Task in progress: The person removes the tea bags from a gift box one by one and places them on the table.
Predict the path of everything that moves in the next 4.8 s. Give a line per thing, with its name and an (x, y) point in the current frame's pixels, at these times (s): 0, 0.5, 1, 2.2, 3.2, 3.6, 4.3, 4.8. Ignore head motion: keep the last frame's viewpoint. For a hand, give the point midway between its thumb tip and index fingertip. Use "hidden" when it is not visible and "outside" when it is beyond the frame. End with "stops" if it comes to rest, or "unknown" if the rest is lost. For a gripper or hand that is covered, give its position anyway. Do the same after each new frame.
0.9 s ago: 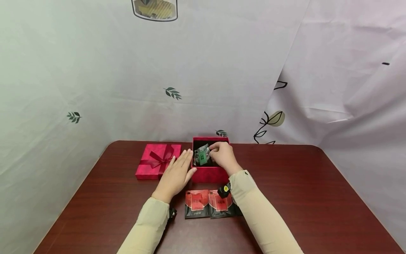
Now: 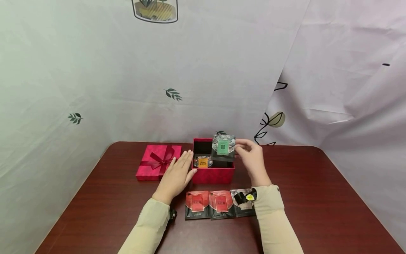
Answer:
green-label tea bag: (223, 147) (240, 148) (249, 151) (243, 171) stops
right hand: (233, 145) (250, 146) (258, 150) (248, 169) (244, 157) (235, 151) (217, 147) (210, 149)

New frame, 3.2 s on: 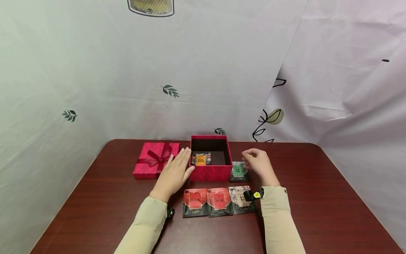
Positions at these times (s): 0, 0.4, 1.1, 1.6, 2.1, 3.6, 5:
orange-label tea bag: (201, 159) (201, 159) (201, 159) (201, 159) (201, 159) (201, 155) (235, 146)
right hand: (242, 155) (233, 148) (215, 145) (207, 146) (207, 157) (204, 153) (245, 144)

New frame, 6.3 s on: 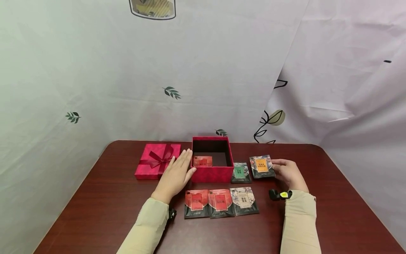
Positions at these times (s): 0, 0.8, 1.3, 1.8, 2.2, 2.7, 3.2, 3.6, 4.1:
right hand: (271, 165) (270, 172) (270, 168) (256, 155) (241, 149) (218, 144) (208, 150) (208, 154) (207, 156)

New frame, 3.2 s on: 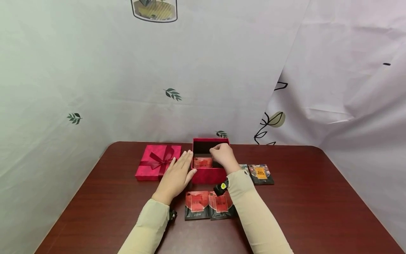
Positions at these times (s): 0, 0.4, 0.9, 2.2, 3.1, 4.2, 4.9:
red tea bag: (203, 163) (203, 163) (204, 163) (202, 161) (207, 154) (228, 158) (246, 173)
right hand: (208, 151) (209, 155) (208, 157) (205, 156) (212, 148) (238, 155) (257, 171)

